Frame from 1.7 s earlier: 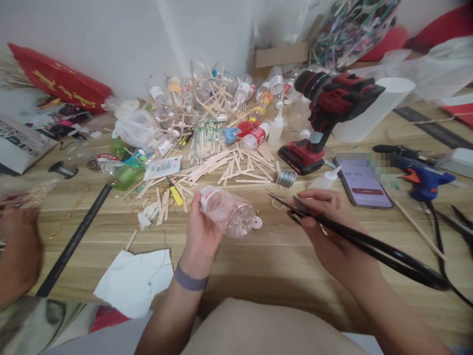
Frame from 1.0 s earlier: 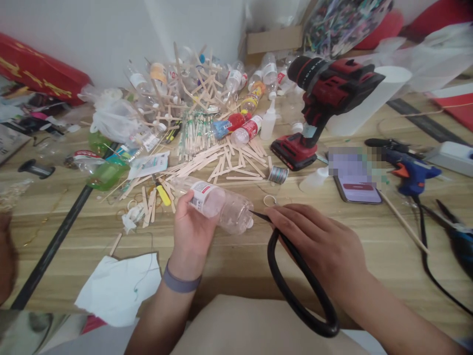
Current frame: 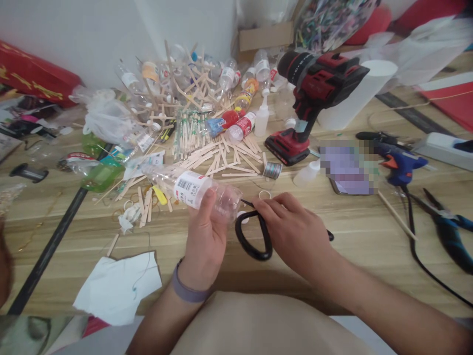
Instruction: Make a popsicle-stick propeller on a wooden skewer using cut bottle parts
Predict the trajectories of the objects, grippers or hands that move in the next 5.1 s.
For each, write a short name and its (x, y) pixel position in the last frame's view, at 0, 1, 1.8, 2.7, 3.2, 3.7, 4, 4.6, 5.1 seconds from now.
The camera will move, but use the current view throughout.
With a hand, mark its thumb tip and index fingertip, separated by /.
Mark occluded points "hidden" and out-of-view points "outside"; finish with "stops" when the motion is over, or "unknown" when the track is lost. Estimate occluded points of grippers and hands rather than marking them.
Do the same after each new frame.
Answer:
clear plastic bottle with red and white label: (195, 190) (202, 186) (197, 193) (207, 188) (199, 190) (210, 184) (216, 180) (214, 183) (210, 184)
black loop-handled scissors: (265, 215) (266, 212) (259, 217) (255, 221) (257, 219) (259, 237) (259, 221) (259, 221) (263, 217)
left hand: (213, 186)/(212, 183) (210, 185)/(216, 184) (214, 186)/(218, 187) (215, 184)/(227, 186) (218, 188)/(222, 187) unknown
right hand: (266, 211)/(254, 203) (261, 210)/(255, 217) (258, 211)/(253, 217) (249, 221)/(248, 231) (254, 213)/(249, 217) (239, 220)/(238, 240) (244, 222)/(247, 239) (249, 219)/(248, 226) (249, 217)/(249, 219)

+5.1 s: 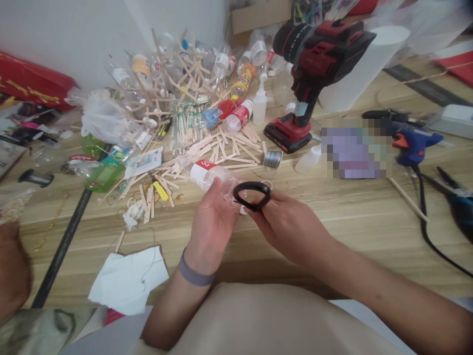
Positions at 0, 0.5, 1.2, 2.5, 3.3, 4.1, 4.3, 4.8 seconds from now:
clear plastic bottle with red and white label: (207, 177) (204, 174) (210, 170) (202, 185) (198, 183) (197, 172) (197, 175) (194, 180)
black loop-handled scissors: (263, 206) (257, 211) (262, 217) (271, 198) (268, 199) (270, 209) (264, 206) (261, 208)
left hand: (220, 176)/(230, 174) (230, 178)/(221, 166) (233, 178)/(223, 167) (218, 178)/(239, 177) (221, 177)/(230, 177) (223, 177)/(227, 169) (214, 174)/(224, 170) (215, 177)/(224, 174)
right hand: (249, 207)/(250, 209) (241, 207)/(245, 203) (243, 210)/(256, 234) (268, 186)/(261, 187) (269, 191)/(261, 196) (243, 203)/(258, 226) (251, 204)/(251, 201) (261, 198)/(257, 206)

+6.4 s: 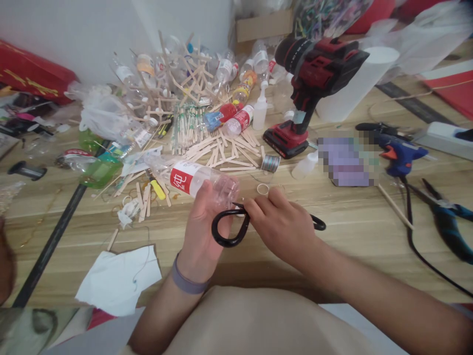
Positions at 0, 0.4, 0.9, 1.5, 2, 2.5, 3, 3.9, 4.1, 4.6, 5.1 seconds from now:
clear plastic bottle with red and white label: (191, 180) (204, 176) (206, 174) (210, 176) (206, 180) (200, 180) (196, 181) (197, 180) (195, 181) (202, 181) (208, 179)
black loop-handled scissors: (256, 212) (256, 221) (262, 214) (267, 212) (277, 219) (270, 215) (267, 215) (273, 205) (273, 205) (272, 210) (277, 227)
left hand: (209, 178)/(224, 177) (211, 176)/(224, 175) (210, 181)/(223, 173) (211, 178)/(229, 176) (197, 177)/(218, 173) (206, 178)/(221, 178) (212, 179)/(221, 180) (206, 174)/(221, 171) (209, 175)/(226, 174) (224, 182)/(234, 187) (216, 180)/(229, 173)
right hand: (258, 203)/(253, 215) (237, 215)/(248, 237) (241, 208)/(254, 235) (254, 213)/(253, 215) (270, 208)/(269, 214) (267, 203)/(269, 216) (275, 208)/(266, 220) (270, 195)/(269, 201) (272, 195)/(270, 201) (273, 204)/(267, 214) (252, 212)/(260, 238)

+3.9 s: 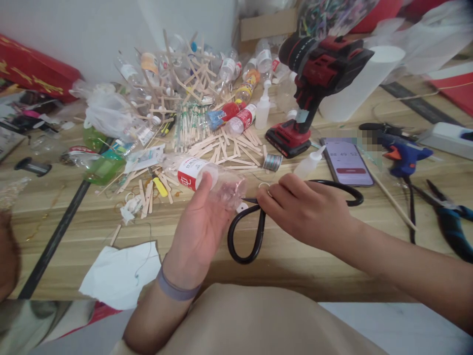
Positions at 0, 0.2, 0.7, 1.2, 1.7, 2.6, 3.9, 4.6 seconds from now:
clear plastic bottle with red and white label: (200, 177) (198, 177) (205, 178) (211, 176) (204, 178) (199, 181) (202, 179) (192, 176)
black loop-handled scissors: (275, 203) (275, 203) (274, 208) (278, 224) (282, 207) (277, 201) (281, 207) (278, 217)
left hand: (209, 171)/(223, 168) (212, 172)/(228, 172) (226, 179)/(237, 184) (219, 177)/(232, 170) (213, 179)/(224, 170) (212, 176)/(220, 166) (209, 177)/(223, 170) (237, 191)/(227, 169)
right hand: (272, 192)/(271, 199) (274, 193)/(271, 199) (275, 202)/(269, 212) (254, 209)/(262, 235) (262, 202)/(268, 205) (256, 197)/(267, 196) (266, 204)/(269, 215) (256, 207)/(269, 233)

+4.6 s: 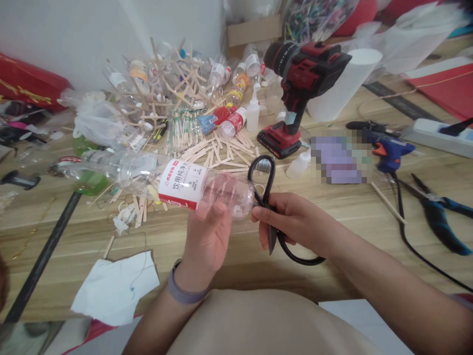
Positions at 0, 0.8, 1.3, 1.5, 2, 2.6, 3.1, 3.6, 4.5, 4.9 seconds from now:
clear plastic bottle with red and white label: (181, 184) (195, 193) (189, 190) (192, 190) (196, 188) (192, 188) (191, 188) (203, 186) (196, 185) (196, 180)
black loop-handled scissors: (271, 220) (274, 204) (266, 211) (267, 209) (269, 214) (271, 217) (272, 212) (264, 217) (262, 213) (256, 210)
left hand: (226, 197)/(217, 175) (196, 185)/(221, 178) (198, 188)/(215, 179) (195, 187)/(216, 176) (200, 188)/(217, 176) (196, 185)/(217, 178) (203, 186)/(225, 185) (209, 188)/(223, 182) (193, 187)/(212, 175) (197, 184)/(212, 171)
right hand: (249, 210)/(262, 236) (271, 198)/(255, 188) (250, 210)/(255, 228) (251, 208)/(255, 222) (247, 213)/(257, 234) (269, 208)/(258, 208) (273, 207)/(261, 205) (251, 218)/(258, 233) (249, 213)/(250, 231) (236, 204)/(243, 234)

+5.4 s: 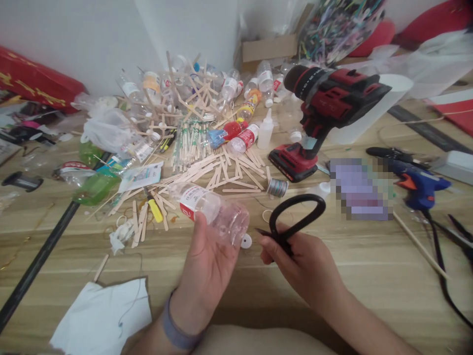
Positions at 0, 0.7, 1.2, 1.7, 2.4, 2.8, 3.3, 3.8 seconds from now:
clear plastic bottle with red and white label: (202, 206) (203, 211) (202, 210) (197, 214) (212, 215) (188, 204) (158, 237) (174, 213)
black loop-handled scissors: (282, 242) (276, 252) (278, 247) (279, 259) (276, 272) (316, 259) (322, 256) (320, 257)
left hand: (204, 211)/(223, 198) (211, 216)/(226, 198) (204, 212)/(223, 204) (200, 214)/(230, 211) (210, 212)/(232, 208) (191, 220)/(207, 210) (216, 241)/(200, 216) (211, 239)/(193, 214)
right hand: (258, 233)/(267, 256) (248, 237)/(263, 274) (253, 240)/(264, 253) (272, 246)/(268, 252) (246, 265)/(262, 293) (289, 251)/(304, 266) (315, 250)/(311, 250) (306, 252)/(306, 247)

